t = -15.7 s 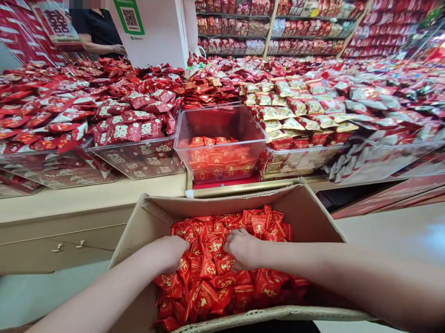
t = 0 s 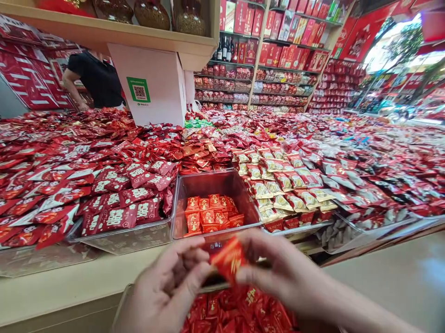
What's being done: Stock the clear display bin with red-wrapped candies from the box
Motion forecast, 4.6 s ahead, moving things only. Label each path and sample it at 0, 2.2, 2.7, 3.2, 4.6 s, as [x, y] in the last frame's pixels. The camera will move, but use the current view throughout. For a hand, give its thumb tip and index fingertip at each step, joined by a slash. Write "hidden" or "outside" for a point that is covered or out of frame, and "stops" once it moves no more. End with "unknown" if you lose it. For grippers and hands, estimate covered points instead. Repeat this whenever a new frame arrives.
left hand: [206, 259]/[205, 241] [219, 227]/[211, 223] [219, 201]/[218, 198] [225, 205]/[224, 202] [224, 199]/[222, 198]

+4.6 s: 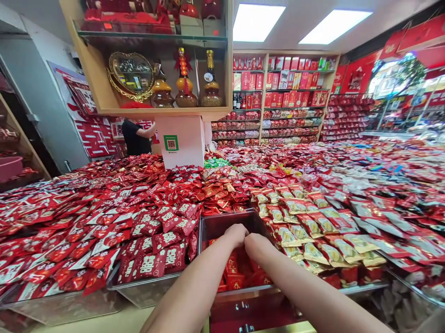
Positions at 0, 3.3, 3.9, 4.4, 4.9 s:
left hand: [249, 241]/[247, 239] outside outside outside outside
right hand: [251, 248]/[248, 248] outside outside outside outside

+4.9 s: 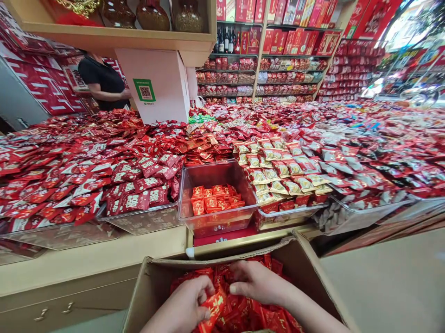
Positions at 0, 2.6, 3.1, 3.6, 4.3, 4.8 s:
right hand: [232, 291]/[230, 280] [198, 255]/[195, 261] unknown

